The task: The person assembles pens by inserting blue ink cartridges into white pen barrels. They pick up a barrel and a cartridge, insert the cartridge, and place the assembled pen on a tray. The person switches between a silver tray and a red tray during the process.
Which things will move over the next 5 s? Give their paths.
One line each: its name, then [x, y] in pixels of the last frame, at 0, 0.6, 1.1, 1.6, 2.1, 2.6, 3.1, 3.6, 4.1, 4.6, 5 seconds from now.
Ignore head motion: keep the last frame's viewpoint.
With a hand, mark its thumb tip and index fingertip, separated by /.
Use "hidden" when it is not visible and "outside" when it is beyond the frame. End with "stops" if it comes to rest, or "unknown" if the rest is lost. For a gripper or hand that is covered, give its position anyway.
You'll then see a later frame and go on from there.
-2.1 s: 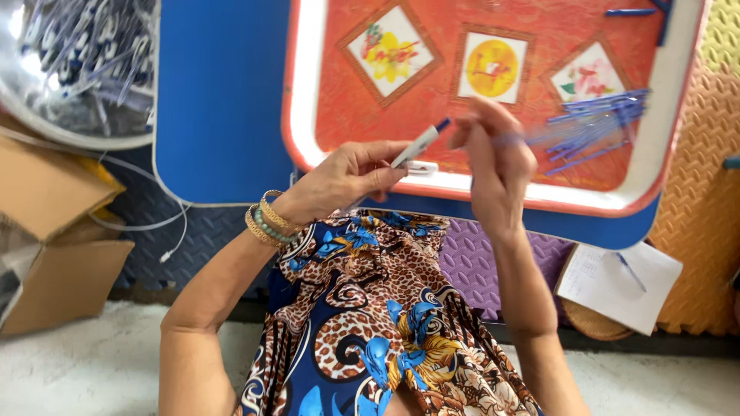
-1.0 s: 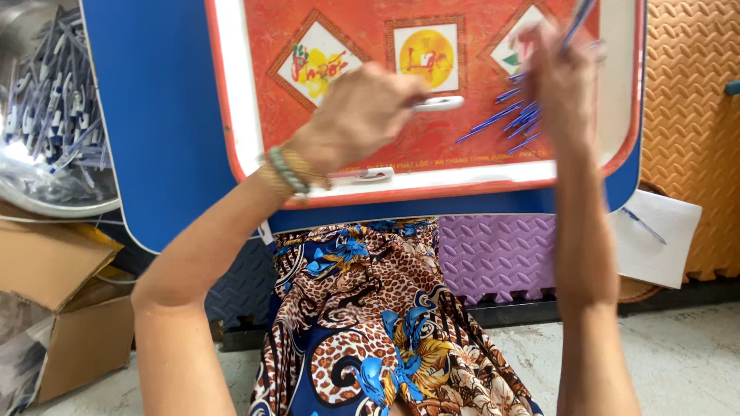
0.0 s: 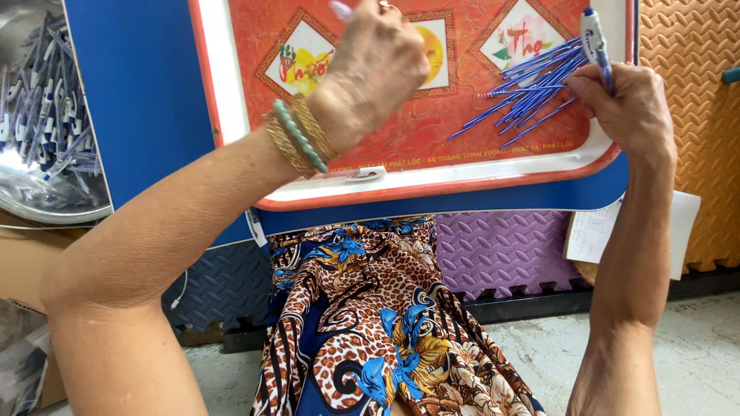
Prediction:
blue and white click pen: [598, 49] [576, 62] [599, 54] [671, 87] [458, 170] [374, 204] [465, 171] [438, 170] [431, 175] [387, 235] [444, 94]
clear pen barrel with white clip: [368, 25] [321, 159] stops
clear pen barrel with white clip: [257, 231] [257, 231] [257, 231] [257, 231] [250, 250] [289, 252] [315, 182] [340, 183] [344, 180] [342, 171] [358, 172]
blue ink cartridge: [539, 120] [500, 106] [530, 92] hidden hidden hidden hidden hidden hidden hidden hidden
dark blue pen plunger: hidden hidden hidden hidden hidden [219, 241] [288, 116] [338, 121] [342, 119] [336, 105] [409, 86]
left hand: [397, 53]/[396, 55] [341, 162]/[328, 149] [389, 40]/[379, 64] [264, 167]/[233, 154] [248, 267]/[262, 251] [262, 249]/[265, 210] [308, 175]/[311, 130] [328, 168]/[343, 148] [337, 170]/[345, 148] [335, 154]/[344, 137] [361, 156]/[371, 138]
right hand: [570, 81]/[569, 82] [542, 95]/[537, 99] [572, 84]/[569, 84] [630, 79]/[599, 102] [416, 179]/[405, 192] [343, 240]/[325, 227] [421, 178]/[385, 186] [360, 168]/[376, 161] [347, 170]/[360, 165] [356, 165]/[351, 163] [380, 122]/[378, 123]

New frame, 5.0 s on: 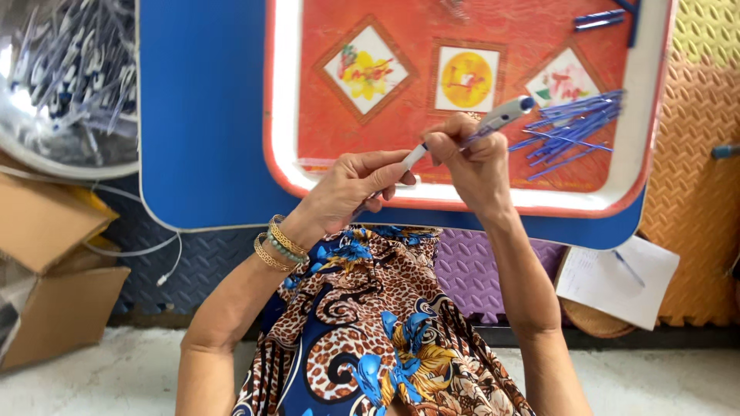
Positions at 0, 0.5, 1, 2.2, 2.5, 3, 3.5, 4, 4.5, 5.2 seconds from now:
blue and white click pen: [494, 121] [675, 68] [626, 108] [694, 88] [678, 88] [705, 114] [677, 104] [699, 103] [679, 107] [486, 129]
clear pen barrel with white clip: [391, 179] [398, 160] [416, 138] [356, 143] [357, 157] stops
blue ink cartridge: hidden [468, 125] [500, 105] [593, 93] [582, 110] [606, 129] [584, 126] [591, 130] [606, 130] hidden
dark blue pen plunger: [456, 108] [555, 102] hidden hidden hidden hidden hidden hidden hidden hidden
left hand: [403, 164]/[413, 150] [424, 148]/[435, 136] [445, 131]/[456, 125] [423, 142]/[420, 114] [541, 122]/[535, 118] [527, 108]/[528, 131] [528, 105]/[527, 122] [459, 32]/[474, 47] unknown
right hand: [427, 135]/[424, 136] [605, 77]/[585, 101] [605, 121]/[597, 134] [660, 71]/[637, 97] [636, 76]/[619, 105] [662, 103]/[646, 119] [648, 99]/[626, 114] [647, 109]/[634, 119] [644, 140]/[638, 137] [495, 154]/[498, 139]

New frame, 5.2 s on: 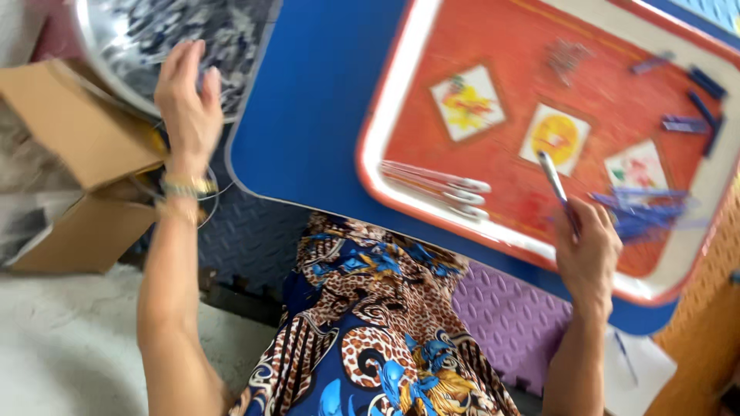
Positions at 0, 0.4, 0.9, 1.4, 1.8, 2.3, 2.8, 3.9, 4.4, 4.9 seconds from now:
blue and white click pen: [557, 191] [555, 159] [571, 160] [570, 160] [569, 186] [566, 215] [548, 210] [536, 161] [591, 173] [573, 246]
clear pen barrel with white clip: hidden hidden hidden hidden hidden hidden [314, 150] [465, 224] [457, 229] [457, 219]
bunch of blue and white pens: hidden hidden hidden [194, 35] [263, 68] [354, 110] stops
dark blue pen plunger: hidden hidden hidden hidden hidden hidden hidden [527, 205] [513, 184] [505, 173]
left hand: [217, 73]/[212, 49] [199, 68]/[195, 54] [238, 76]/[209, 53] [200, 55]/[197, 47] [289, 101]/[284, 92] [360, 115]/[348, 88] [319, 156]/[309, 140] [433, 236]/[457, 225] [455, 231]/[477, 215] [456, 225]/[479, 202]
right hand: [561, 215]/[566, 202] [557, 191]/[563, 184] [558, 186]/[561, 176] [561, 191]/[562, 181] [560, 217]/[560, 205] [557, 245]/[556, 237] [538, 243]/[536, 230] [503, 208]/[492, 202] [547, 194]/[520, 202] [509, 224]/[529, 223]

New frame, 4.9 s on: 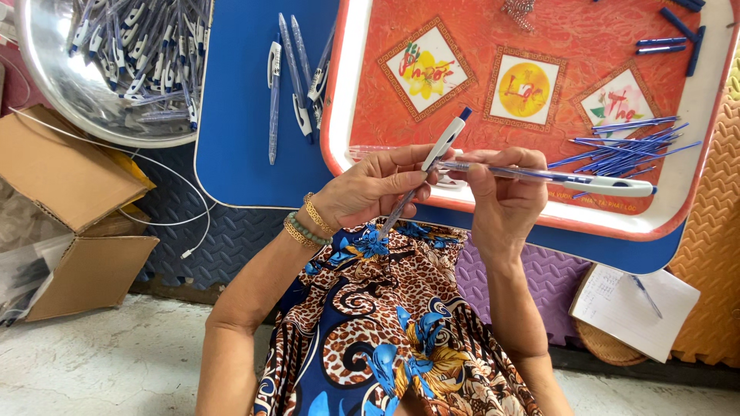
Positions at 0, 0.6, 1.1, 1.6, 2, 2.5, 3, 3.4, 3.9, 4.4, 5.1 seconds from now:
blue and white click pen: [543, 176] [539, 184] [554, 200] [603, 98] [711, 127] [703, 92] [600, 120] [661, 150] [691, 166] [681, 153] [693, 167]
clear pen barrel with white clip: [424, 171] [428, 170] [433, 167] [461, 184] [463, 182] [474, 145] [515, 99] [503, 99] [416, 133] [404, 148] [404, 148]
blue ink cartridge: hidden hidden hidden hidden hidden hidden hidden [592, 137] [600, 166] [586, 167] [616, 161]
dark blue pen plunger: [465, 113] [464, 111] [474, 109] [516, 145] [630, 144] [644, 93] hidden hidden hidden hidden hidden
small metal spring: hidden hidden hidden hidden hidden hidden hidden hidden [643, 153] [643, 153] [592, 131]
left hand: [423, 177]/[446, 150] [427, 179]/[441, 146] [432, 173]/[448, 143] [460, 187]/[480, 157] [468, 184]/[493, 162] [480, 146]/[502, 130] [534, 118]/[519, 118] [517, 105]/[518, 101] [423, 139]/[432, 129] [487, 178]/[495, 149] [492, 136]/[487, 137]
right hand: [475, 165]/[498, 161] [463, 163]/[484, 166] [490, 159]/[491, 175] [532, 122]/[527, 134] [662, 136]/[654, 166] [686, 70]/[679, 95] [567, 117]/[550, 116] [611, 145]/[604, 144] [631, 169]/[625, 174] [616, 168]/[610, 171] [650, 176]/[639, 186]

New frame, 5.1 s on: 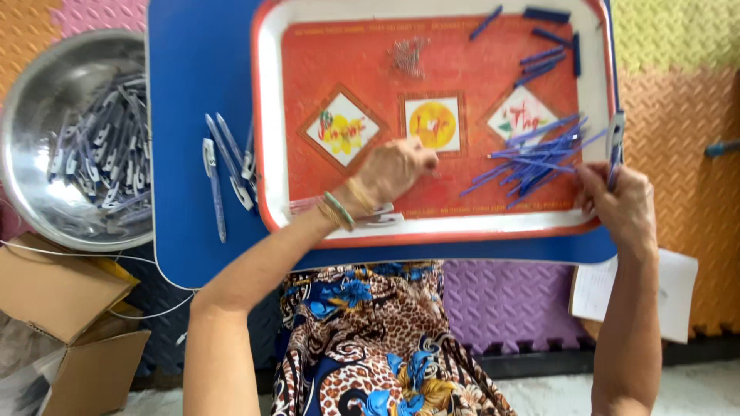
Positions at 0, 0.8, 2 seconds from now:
blue and white click pen: [615, 150] [636, 161] [457, 194]
blue and white click pen: [215, 188] [217, 174] [353, 214]
blue ink cartridge: [538, 163] [553, 165] [553, 165]
left hand: [430, 164]/[425, 165] [237, 114]/[233, 94] [352, 191]/[377, 180]
right hand: [581, 167]/[576, 178] [620, 181]/[627, 176] [400, 190]/[407, 188]

